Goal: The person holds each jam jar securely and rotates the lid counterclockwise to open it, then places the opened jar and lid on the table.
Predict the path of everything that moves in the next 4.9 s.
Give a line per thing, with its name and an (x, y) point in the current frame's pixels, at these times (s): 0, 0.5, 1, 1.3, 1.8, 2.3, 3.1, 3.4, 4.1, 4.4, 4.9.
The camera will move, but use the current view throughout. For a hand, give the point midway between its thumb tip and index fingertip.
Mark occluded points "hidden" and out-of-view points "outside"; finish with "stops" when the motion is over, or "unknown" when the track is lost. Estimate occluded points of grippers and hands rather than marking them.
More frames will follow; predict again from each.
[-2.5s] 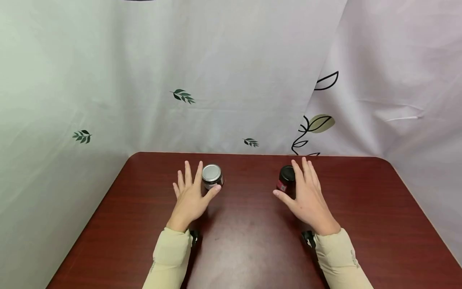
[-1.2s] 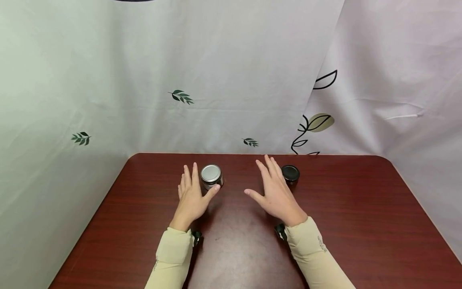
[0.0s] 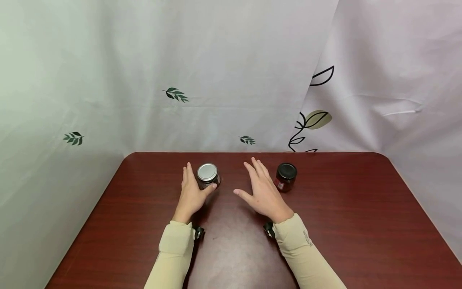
glass jar of dark jam: (209, 179) (209, 179) (209, 179) (212, 180) (215, 182) (219, 184) (221, 185) (222, 186) (224, 184) (226, 183) (228, 182)
silver metal jar lid: (207, 171) (207, 171) (208, 171) (210, 173) (214, 176) (217, 177) (220, 179) (222, 179) (224, 178) (226, 177) (229, 176)
left hand: (197, 174) (199, 174) (203, 174) (206, 178) (210, 181) (213, 183) (217, 183) (218, 183) (221, 182) (223, 181) (226, 180)
right hand: (237, 177) (236, 178) (234, 180) (232, 182) (230, 183) (229, 183) (228, 182) (227, 180) stops

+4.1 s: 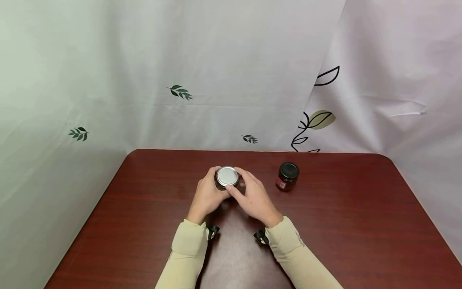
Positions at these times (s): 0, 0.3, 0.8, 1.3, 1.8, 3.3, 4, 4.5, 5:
glass jar of dark jam: (227, 182) (229, 181) (231, 181) (234, 182) stops
silver metal jar lid: (227, 177) (229, 176) (232, 174) (235, 175) (239, 176) (242, 175) stops
left hand: (224, 180) (226, 179) (229, 178) (232, 180) (235, 180) stops

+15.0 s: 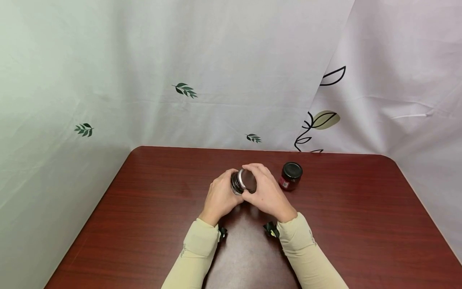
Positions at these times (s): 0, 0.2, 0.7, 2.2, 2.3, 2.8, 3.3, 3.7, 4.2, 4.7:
glass jar of dark jam: (239, 183) (239, 183) (238, 183) (233, 180) (233, 180) (231, 179) (230, 178) stops
left hand: (239, 184) (238, 184) (238, 184) (232, 182) (231, 181) (228, 179) (227, 179) (226, 178) stops

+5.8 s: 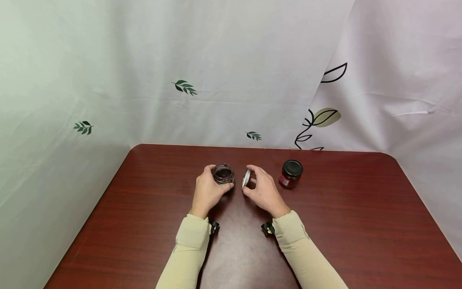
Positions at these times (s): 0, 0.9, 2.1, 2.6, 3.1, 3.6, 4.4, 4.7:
silver metal jar lid: (247, 178) (245, 182) (242, 185) stops
right hand: (243, 178) (241, 183) stops

